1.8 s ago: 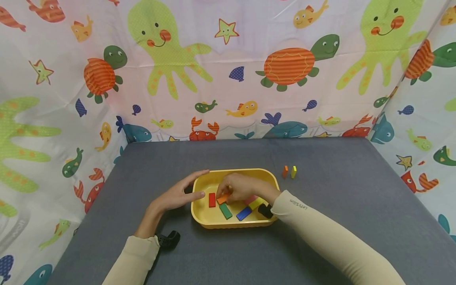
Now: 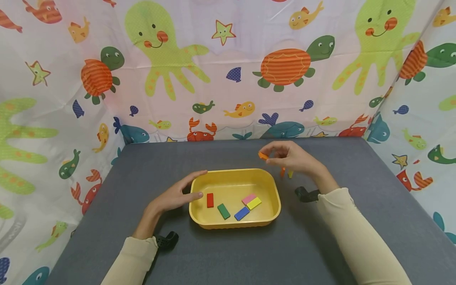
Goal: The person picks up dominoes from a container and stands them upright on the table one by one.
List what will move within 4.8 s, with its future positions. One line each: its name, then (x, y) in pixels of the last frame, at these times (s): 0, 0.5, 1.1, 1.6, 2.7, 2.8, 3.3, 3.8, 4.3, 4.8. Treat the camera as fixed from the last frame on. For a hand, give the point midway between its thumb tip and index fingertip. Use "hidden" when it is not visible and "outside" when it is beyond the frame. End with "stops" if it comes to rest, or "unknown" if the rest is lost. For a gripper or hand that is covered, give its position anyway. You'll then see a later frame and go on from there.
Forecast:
orange domino: (264, 157) (287, 152) (299, 160) (300, 168) stops
right hand: (264, 159) (287, 154) (299, 163) (299, 170) (298, 172) (298, 171) (300, 162) (285, 152) (259, 155) (240, 165)

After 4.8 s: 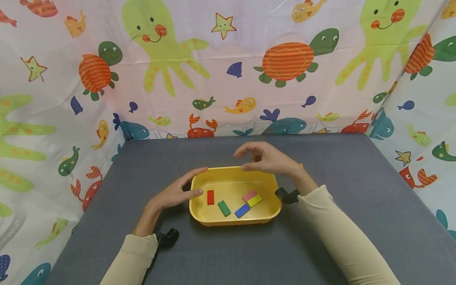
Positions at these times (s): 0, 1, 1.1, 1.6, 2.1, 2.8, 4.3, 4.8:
green domino: (224, 208) (224, 208) (224, 208) (224, 208) (224, 209) (223, 212) (216, 202) (216, 202)
right hand: (241, 163) (226, 184) (225, 187) (223, 198) (226, 209) (226, 204) (221, 197) (221, 199)

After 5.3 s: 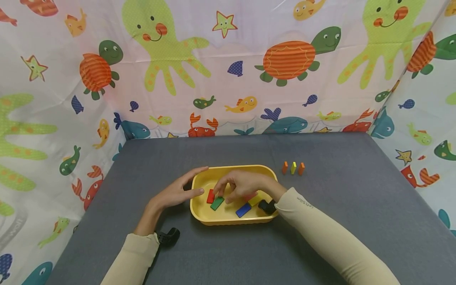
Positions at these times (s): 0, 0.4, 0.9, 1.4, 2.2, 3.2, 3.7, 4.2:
green domino: (217, 203) (217, 203) (217, 203) (217, 204) (218, 207) (227, 191) (243, 169) (275, 154)
right hand: (222, 197) (220, 200) (217, 203) (218, 205) (219, 208) (227, 191) (243, 170) (275, 155)

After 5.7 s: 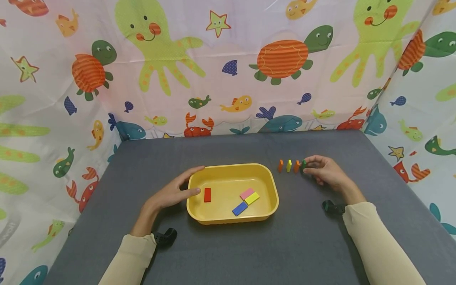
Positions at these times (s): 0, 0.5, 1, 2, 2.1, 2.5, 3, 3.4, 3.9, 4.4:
right hand: (304, 167) (304, 167) (305, 163) (268, 147) (262, 150) (237, 164) (227, 177) (232, 187) (231, 194) (229, 189)

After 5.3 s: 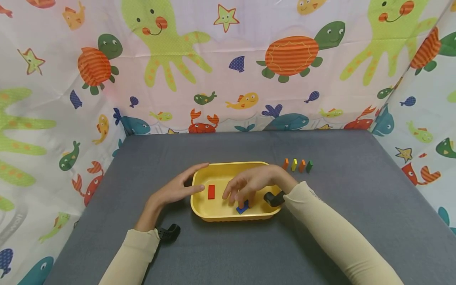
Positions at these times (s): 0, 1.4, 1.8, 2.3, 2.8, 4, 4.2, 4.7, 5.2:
blue domino: (243, 207) (231, 190) (232, 190) (227, 190) (227, 190) (226, 191) (226, 192) (230, 187) (264, 160)
right hand: (233, 198) (231, 184) (231, 184) (228, 185) (228, 189) (227, 191) (228, 191) (232, 187) (265, 162)

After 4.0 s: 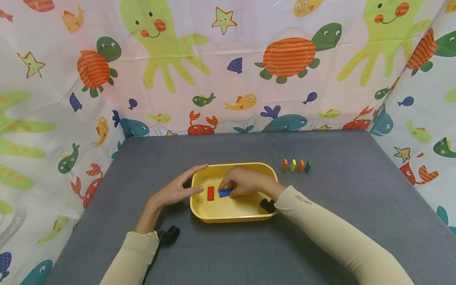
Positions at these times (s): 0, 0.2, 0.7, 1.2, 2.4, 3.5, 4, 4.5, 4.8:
blue domino: (225, 192) (225, 193) (229, 188) (262, 161) (316, 166) stops
right hand: (226, 192) (227, 192) (231, 188) (263, 163) (315, 168) (317, 164) (305, 146) (257, 157) (240, 166)

